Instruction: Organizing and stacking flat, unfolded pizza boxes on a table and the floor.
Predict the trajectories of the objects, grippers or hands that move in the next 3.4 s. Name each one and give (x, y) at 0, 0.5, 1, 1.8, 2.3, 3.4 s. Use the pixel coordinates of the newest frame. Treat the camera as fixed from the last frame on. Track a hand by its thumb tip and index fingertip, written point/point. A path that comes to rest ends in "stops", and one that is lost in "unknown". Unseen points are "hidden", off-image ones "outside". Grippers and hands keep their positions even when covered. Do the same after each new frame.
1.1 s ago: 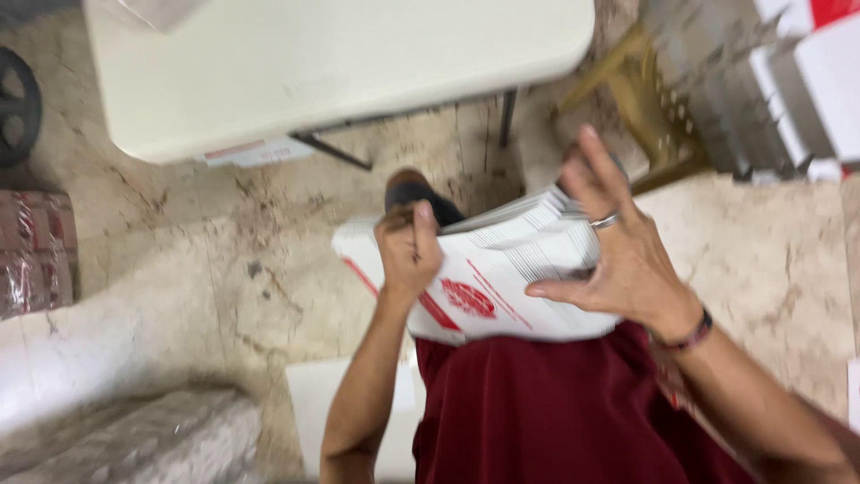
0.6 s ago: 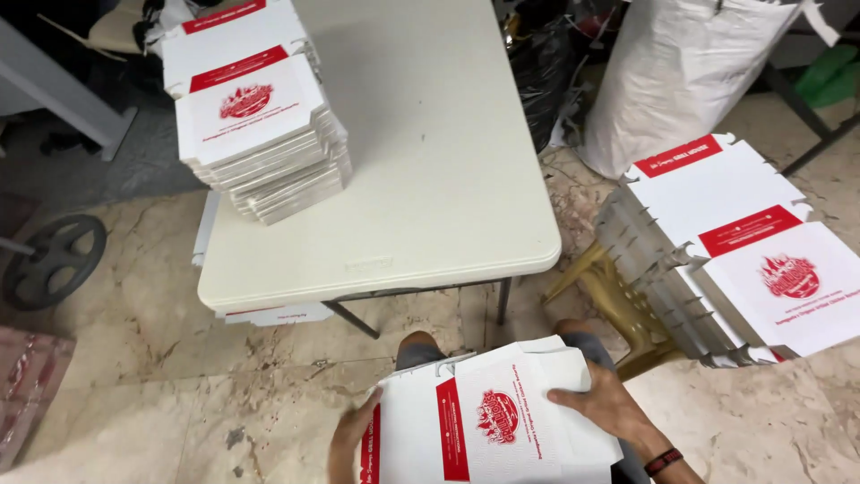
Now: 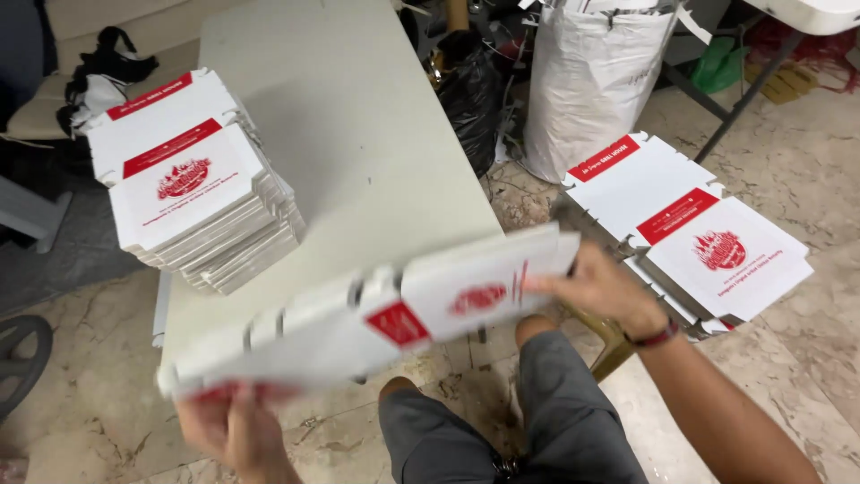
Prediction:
bundle of flat white and red pizza boxes: (379, 320) (387, 238) (393, 234) (676, 225) (664, 236) (619, 207)
left hand: (255, 385)/(194, 363) (280, 282)/(241, 249) unknown
right hand: (527, 290)/(512, 261) (530, 190)/(546, 143) (590, 196)/(593, 169) (818, 267)/(834, 276) (799, 259)/(799, 281) (568, 249)/(564, 241)

